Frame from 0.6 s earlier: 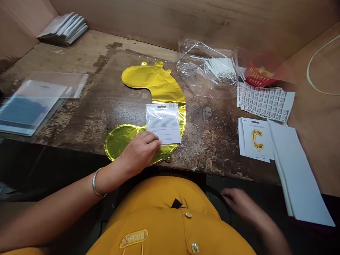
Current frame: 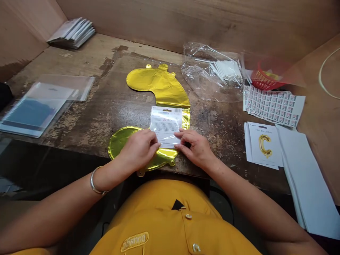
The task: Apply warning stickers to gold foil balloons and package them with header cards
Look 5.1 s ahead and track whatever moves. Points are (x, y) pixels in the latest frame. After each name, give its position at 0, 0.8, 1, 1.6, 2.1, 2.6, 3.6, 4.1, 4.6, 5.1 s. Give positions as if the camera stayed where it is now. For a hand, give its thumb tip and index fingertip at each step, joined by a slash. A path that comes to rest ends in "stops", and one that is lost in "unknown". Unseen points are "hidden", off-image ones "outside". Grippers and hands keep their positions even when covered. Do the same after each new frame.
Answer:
sealed balloon package with white card: (166, 127) (169, 122) (149, 114) (66, 26) (63, 29) stops
gold foil letter C balloon: (174, 99) (174, 99) (174, 99) (174, 99) (174, 99) (171, 109) (169, 116) (183, 132) (179, 144) (177, 127)
left hand: (159, 142)/(156, 145) (150, 127)/(149, 109) (151, 139)/(158, 121) (53, 25)/(42, 18) (102, 57)/(103, 56) (135, 127)/(133, 128) (138, 120)/(147, 128) (152, 116)/(161, 110) (161, 150)/(167, 148) (159, 156)/(166, 151)
right hand: (177, 145)/(182, 148) (180, 130)/(175, 129) (160, 120)/(157, 125) (162, 132)/(158, 127) (164, 130)/(158, 125) (171, 139)/(167, 134) (166, 166)/(174, 127) (192, 171)/(169, 163) unknown

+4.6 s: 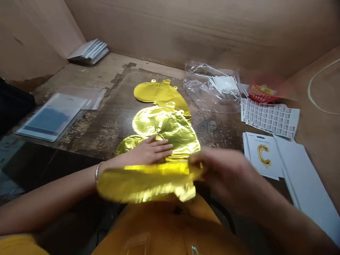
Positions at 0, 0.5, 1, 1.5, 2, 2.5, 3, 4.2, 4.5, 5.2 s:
gold foil letter C balloon: (180, 151) (174, 134) (174, 135) (172, 138) (161, 132) (165, 130) (166, 129) (166, 126) (169, 124) (169, 68)
left hand: (163, 156)/(168, 154) (160, 162)/(167, 157) (161, 160)/(165, 157) (153, 141)/(154, 130) (147, 138)/(148, 128) (170, 157)/(176, 142) (169, 181)/(175, 162) (169, 184)/(176, 162) (134, 114)/(133, 107) (156, 66)/(156, 65)

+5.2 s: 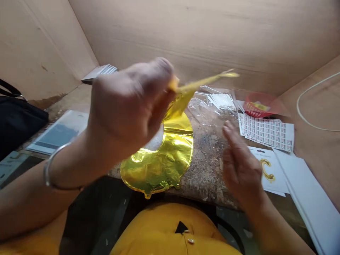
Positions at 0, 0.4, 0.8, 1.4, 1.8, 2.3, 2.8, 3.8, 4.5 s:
gold foil letter C balloon: (180, 101) (174, 141) (170, 147) (165, 143) (164, 142) (166, 141) (163, 137) (173, 148) (172, 161)
left hand: (171, 102)/(170, 98) (175, 172)/(174, 173) (170, 188)/(171, 186) (147, 150)/(154, 144) (156, 152)/(159, 148) (163, 149)/(165, 136) (158, 134)/(157, 122) (172, 162)/(172, 156) (161, 171)/(162, 171)
right hand: (218, 153)/(219, 130) (202, 170)/(202, 152) (186, 167)/(179, 161) (181, 148)/(186, 155) (180, 145)/(186, 150) (179, 143)/(183, 148) (167, 160)/(167, 142) (184, 164)/(179, 155) (188, 185)/(178, 168)

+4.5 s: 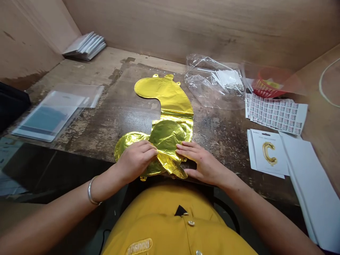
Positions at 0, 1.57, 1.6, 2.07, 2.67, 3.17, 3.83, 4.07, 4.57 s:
gold foil letter C balloon: (169, 145) (165, 134) (165, 134) (167, 133) (167, 134) (172, 150) (175, 156) (176, 146) (175, 143)
left hand: (157, 155)/(158, 155) (146, 148)/(155, 131) (148, 149)/(157, 136) (156, 151)/(163, 149) (158, 153)/(161, 153) (169, 159)/(174, 157) (160, 155)/(166, 153) (163, 148)/(161, 150) (165, 141)/(162, 139)
right hand: (185, 168)/(175, 152) (169, 148)/(165, 138) (169, 148)/(166, 138) (170, 148)/(166, 138) (173, 145)/(167, 138) (183, 158)/(176, 156) (188, 157)/(181, 153) (187, 150)/(186, 155) (186, 147)/(186, 149)

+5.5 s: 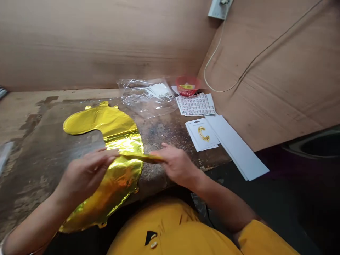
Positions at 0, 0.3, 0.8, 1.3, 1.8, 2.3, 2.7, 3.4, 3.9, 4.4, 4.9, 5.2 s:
gold foil letter C balloon: (137, 157) (217, 127) (224, 128) (157, 137) (115, 168) hidden hidden hidden hidden hidden hidden hidden
white folding header card with gold C: (203, 134) (203, 134) (207, 129) (104, 156) (99, 166) (118, 168) (116, 169) (113, 164) (90, 175) (123, 149) (124, 154) (128, 145)
left hand: (111, 158)/(120, 153) (175, 136)/(184, 122) (195, 124)/(199, 122) (81, 164)/(90, 166) (75, 172)/(87, 166) (114, 191)/(111, 167) (104, 162)/(104, 157) (66, 177)/(89, 166) (86, 181)/(92, 175) outside outside outside
right hand: (158, 159)/(148, 156) (221, 133)/(218, 132) (225, 135)/(222, 134) (165, 139)/(168, 142) (124, 166)/(128, 163) (135, 156)/(130, 150) (129, 170)/(130, 168) (120, 172)/(109, 163) (114, 166)/(114, 154) (123, 151)/(126, 145) (126, 153)/(127, 148) (127, 146)/(130, 141)

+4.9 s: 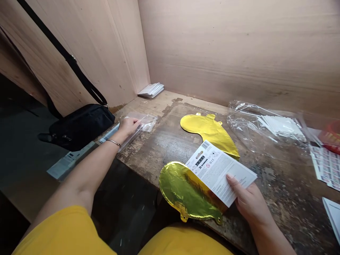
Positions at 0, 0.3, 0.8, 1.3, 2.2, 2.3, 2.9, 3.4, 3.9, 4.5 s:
white folding header card with gold C: (220, 172) (231, 168) (298, 206) (261, 198) (265, 200) (264, 200) (263, 199) (257, 201) (271, 203) (236, 207)
clear plastic packaging sleeve: (133, 130) (129, 118) (196, 178) (193, 177) (195, 176) (195, 176) (195, 176) (195, 175) (198, 175) (198, 173)
left hand: (141, 122)/(139, 124) (138, 108)/(140, 111) (213, 194)/(215, 178) (212, 195)/(214, 175) (214, 185)/(219, 175) (214, 183)/(218, 175) (212, 179)/(217, 173) (216, 180)/(215, 178) (214, 176)/(213, 180) (211, 185)/(215, 172)
right hand: (227, 175)/(222, 167) (234, 170)/(231, 164) (310, 214)/(307, 204) (273, 206)/(264, 198) (278, 207)/(269, 200) (276, 206)/(268, 200) (275, 205)/(267, 197) (271, 209)/(263, 203) (279, 209)/(271, 199) (248, 214)/(239, 205)

